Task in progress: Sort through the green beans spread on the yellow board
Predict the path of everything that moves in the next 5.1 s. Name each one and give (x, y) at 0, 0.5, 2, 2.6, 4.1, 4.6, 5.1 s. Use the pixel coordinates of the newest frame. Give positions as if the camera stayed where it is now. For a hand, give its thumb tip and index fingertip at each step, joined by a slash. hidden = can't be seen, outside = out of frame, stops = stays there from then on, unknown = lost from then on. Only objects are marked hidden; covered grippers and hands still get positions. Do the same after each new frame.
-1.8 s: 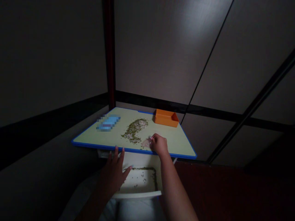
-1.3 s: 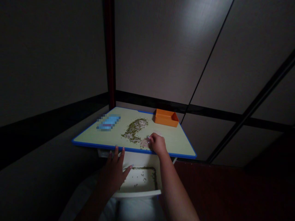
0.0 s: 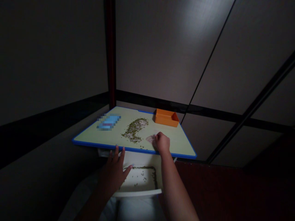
small translucent pink scraper: (151, 139) (156, 137) (144, 137) (147, 139) (149, 142) (147, 142) (146, 142)
right hand: (156, 136)/(156, 138) (161, 136)/(161, 137) (148, 134)/(147, 135) (152, 136)/(151, 137) (153, 138)/(152, 139) (152, 138)/(150, 139) (150, 138)/(149, 139)

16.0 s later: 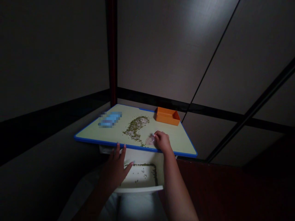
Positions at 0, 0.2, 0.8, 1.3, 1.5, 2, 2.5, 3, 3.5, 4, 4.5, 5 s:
small translucent pink scraper: (150, 140) (150, 141) (148, 140) (147, 139) (147, 140) (147, 139) (146, 141) (146, 140) (144, 142) (147, 142) (143, 141) (145, 138)
right hand: (155, 135)/(153, 137) (154, 136)/(153, 138) (154, 135)/(152, 137) (152, 135)/(152, 136) (152, 135)/(151, 137) (152, 135)/(151, 136) (151, 136)/(150, 138) (152, 135)/(151, 137) (149, 137)/(148, 138) (151, 136)/(150, 138) (148, 136)/(146, 138) (151, 135)/(150, 136)

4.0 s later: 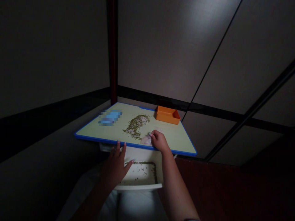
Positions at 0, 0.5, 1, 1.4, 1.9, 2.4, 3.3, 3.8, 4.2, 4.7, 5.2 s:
small translucent pink scraper: (147, 140) (143, 139) (145, 137) (146, 139) (150, 137) (150, 136) (147, 134) (153, 132) (158, 132) (152, 133) (140, 135)
right hand: (151, 135)/(150, 137) (148, 135)/(146, 136) (150, 133)/(150, 134) (151, 135)/(149, 136) (154, 133)/(154, 134) (155, 133)/(155, 135) (152, 131)/(153, 133) (159, 129)/(159, 131) (162, 130)/(163, 131) (158, 130)/(157, 131) (144, 132)/(144, 133)

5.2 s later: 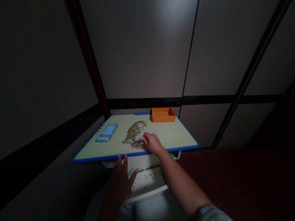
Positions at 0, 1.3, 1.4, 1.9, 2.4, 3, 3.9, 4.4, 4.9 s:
small translucent pink scraper: (139, 142) (146, 134) (146, 135) (139, 138) (137, 142) (144, 136) (149, 139) (152, 139) (154, 141)
right hand: (143, 138)/(143, 139) (150, 131)/(151, 132) (150, 131)/(151, 133) (139, 136)/(141, 138) (140, 139)/(140, 141) (148, 134)/(147, 136) (152, 135)/(151, 137) (156, 134)/(155, 136) (158, 136)/(156, 137)

